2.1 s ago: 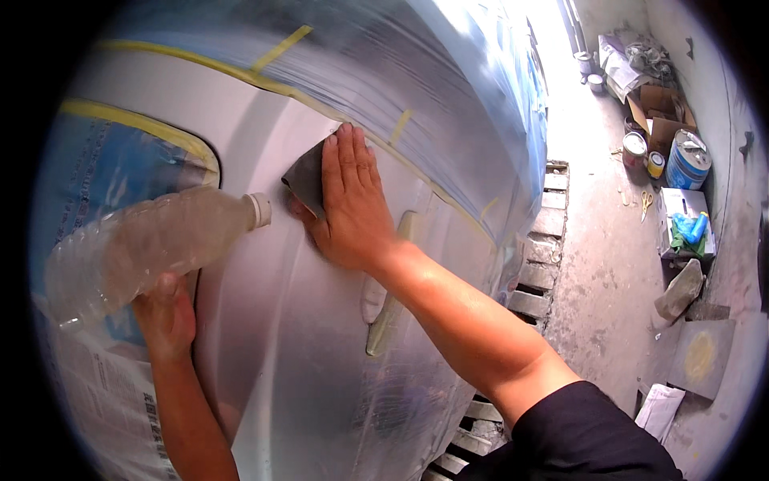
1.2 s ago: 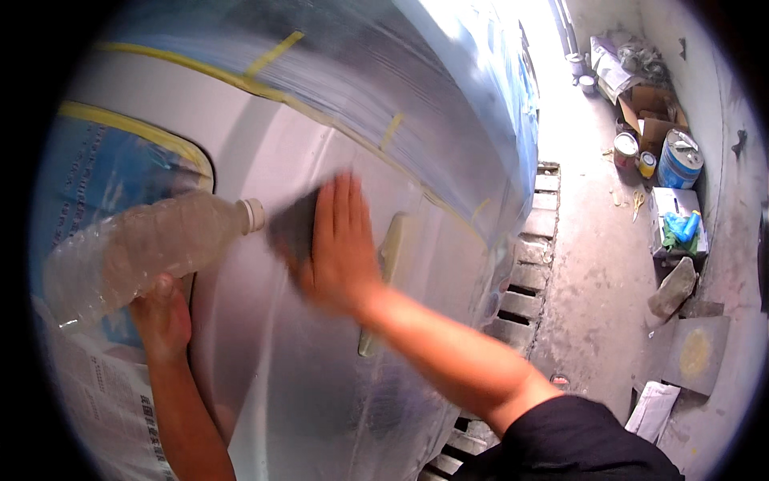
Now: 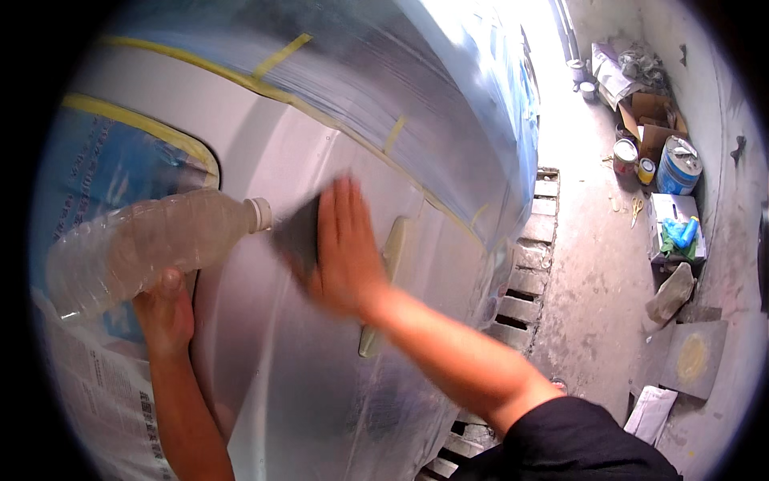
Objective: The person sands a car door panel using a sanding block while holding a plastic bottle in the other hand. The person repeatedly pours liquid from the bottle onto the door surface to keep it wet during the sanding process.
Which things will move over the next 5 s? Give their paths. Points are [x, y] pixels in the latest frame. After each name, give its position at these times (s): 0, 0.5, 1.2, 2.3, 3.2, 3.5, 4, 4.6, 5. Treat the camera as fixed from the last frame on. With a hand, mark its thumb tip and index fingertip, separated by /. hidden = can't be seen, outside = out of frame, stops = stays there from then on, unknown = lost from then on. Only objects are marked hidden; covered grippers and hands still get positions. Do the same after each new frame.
dark gray sanding block: [308, 236] [315, 294] [327, 248] [327, 252] [424, 209] [440, 220] [386, 256] [450, 241] [483, 258]
left hand: [166, 273]/[142, 234] [163, 277]/[137, 238] [164, 274]/[138, 238] [164, 275]/[137, 234] [165, 271]/[144, 239] [170, 269]/[139, 227] [174, 261]/[143, 223] stops
right hand: [300, 264]/[332, 200] [303, 298]/[334, 236] [312, 247]/[363, 209] [313, 245]/[369, 211] [457, 187]/[415, 184] [448, 215]/[423, 195] [379, 261]/[393, 247] [448, 243]/[448, 214] [502, 262]/[493, 214]

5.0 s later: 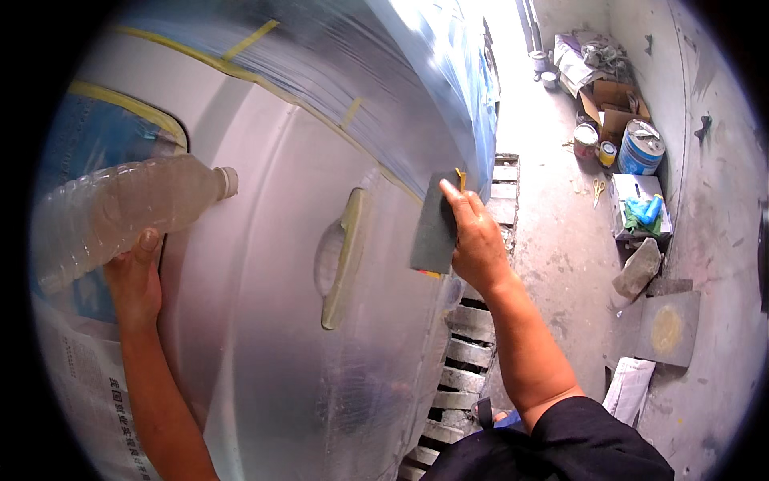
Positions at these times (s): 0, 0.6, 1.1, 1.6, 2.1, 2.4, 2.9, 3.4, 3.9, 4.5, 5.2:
dark gray sanding block: [437, 222] [432, 235] [429, 231] [428, 246] [438, 238] [437, 229] [280, 270] [296, 203] [296, 213] [311, 192] [288, 228]
right hand: [457, 227]/[445, 179] [427, 238]/[444, 189] [425, 232]/[429, 219] [424, 235]/[420, 233] [427, 246]/[429, 231] [421, 234]/[414, 220] [291, 284]/[296, 223] [284, 233]/[326, 185] [279, 221]/[330, 189] [284, 203]/[336, 185] [274, 224]/[325, 202]

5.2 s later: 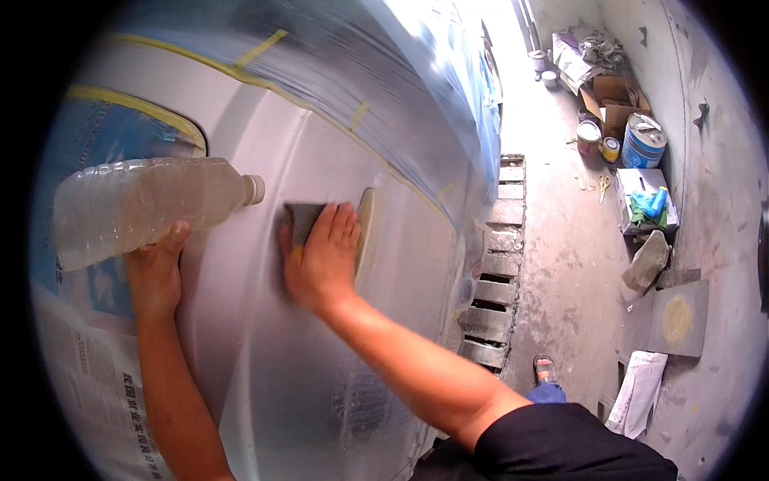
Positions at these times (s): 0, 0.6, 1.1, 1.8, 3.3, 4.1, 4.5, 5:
clear plastic bottle: [153, 207] [153, 204] [155, 216] [149, 224] [144, 232] [145, 229] stops
dark gray sanding block: [310, 226] [317, 209] [320, 197] [303, 222] [292, 247] [290, 215] [294, 206] [326, 167]
left hand: [181, 221]/[160, 195] [179, 219]/[161, 194] [183, 233]/[155, 206] [177, 242]/[148, 215] [164, 250]/[133, 220] stops
right hand: [296, 222]/[345, 201] [298, 215]/[348, 191] [306, 200]/[350, 168] [295, 222]/[327, 166] [306, 244]/[306, 185] [304, 227]/[315, 162] [301, 221]/[321, 166] [295, 198]/[347, 167]

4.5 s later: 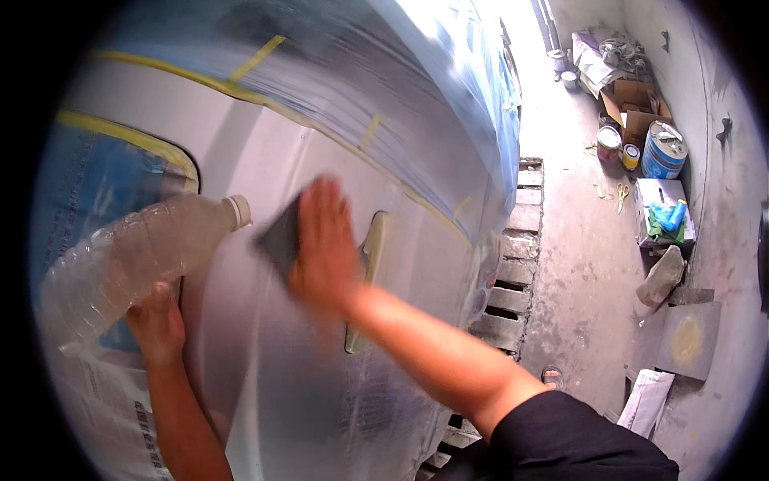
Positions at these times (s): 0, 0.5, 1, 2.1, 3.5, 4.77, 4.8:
clear plastic bottle: [138, 260] [139, 257] [140, 261] [135, 254] [121, 353] [136, 371] [136, 371]
dark gray sanding block: [290, 236] [323, 190] [301, 245] [280, 342] [284, 258] [288, 352] [288, 378]
left hand: [156, 284]/[123, 249] [157, 280]/[127, 249] [157, 279]/[127, 252] [163, 269]/[135, 240] [135, 383]/[106, 341] [148, 400]/[121, 350] [147, 401]/[120, 351]
right hand: [298, 251]/[317, 191] [290, 225]/[346, 189] [288, 242]/[341, 207] [292, 334]/[297, 277] [294, 302]/[294, 244] [294, 342]/[315, 289] [296, 359]/[311, 307]

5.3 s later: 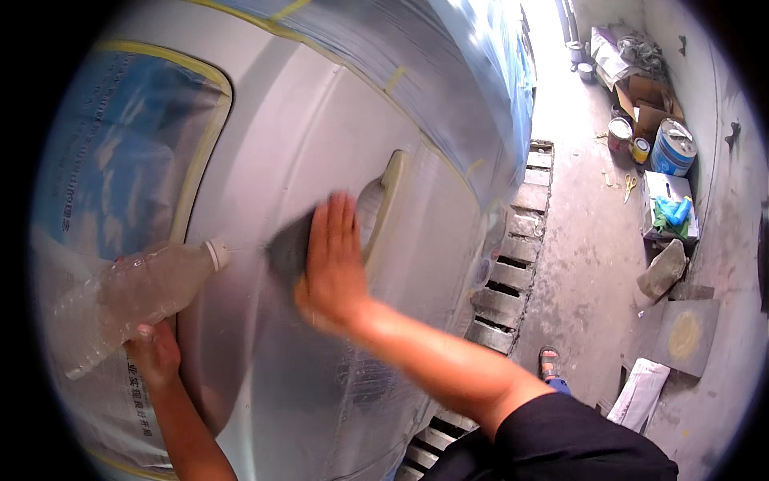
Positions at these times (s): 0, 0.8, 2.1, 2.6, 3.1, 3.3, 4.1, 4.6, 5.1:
clear plastic bottle: [135, 297] [138, 304] [130, 333] [136, 339] [134, 346] [135, 343] [137, 353] [140, 368] [142, 366]
dark gray sanding block: [300, 248] [318, 145] [275, 284] [299, 274] [303, 354] [315, 236] [313, 199] [293, 287] [286, 369]
left hand: [139, 324]/[118, 273] [136, 338]/[118, 279] [134, 360]/[107, 323] [134, 375]/[112, 326] [137, 378]/[114, 329] [141, 378]/[115, 324] [145, 386]/[117, 331] [147, 402]/[118, 338] [150, 398]/[122, 349]
right hand: [307, 253]/[336, 194] [314, 173]/[341, 117] [284, 301]/[290, 246] [297, 303]/[323, 254] [307, 350]/[322, 305] [305, 275]/[342, 232] [310, 246]/[337, 190] [306, 302]/[314, 248] [300, 343]/[285, 296]

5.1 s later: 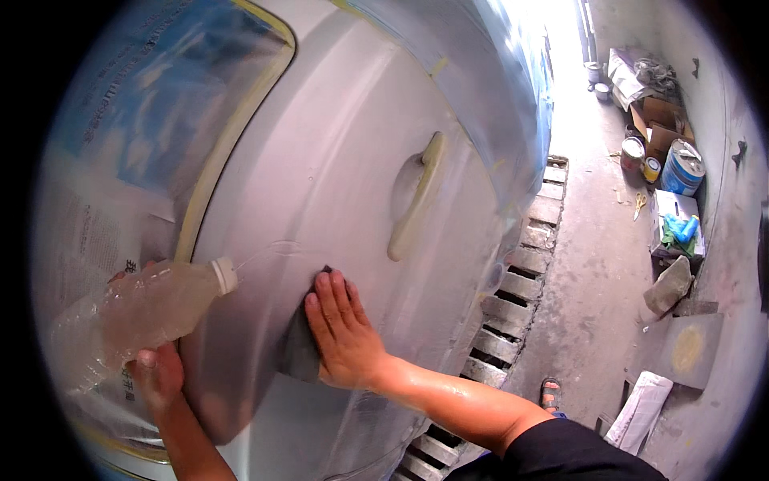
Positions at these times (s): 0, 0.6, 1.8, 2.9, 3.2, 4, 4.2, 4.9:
clear plastic bottle: [141, 316] [142, 289] [142, 277] [139, 311] [138, 319] [135, 322] [142, 319] [154, 327]
dark gray sanding block: [306, 338] [302, 263] [342, 244] [312, 275] [300, 345] [321, 270] [381, 124] [363, 147]
left hand: [143, 352]/[122, 296] [138, 326]/[117, 270] [127, 316]/[115, 258] [136, 347]/[118, 276] [135, 359]/[120, 282] [130, 357]/[117, 287] [134, 353]/[121, 283] [154, 368]/[156, 304]
right hand: [325, 312]/[320, 256] [315, 285]/[324, 217] [348, 291]/[368, 235] [334, 274]/[344, 209] [319, 328]/[313, 273] [336, 283]/[350, 216] [364, 166]/[403, 119] [371, 135]/[401, 88]

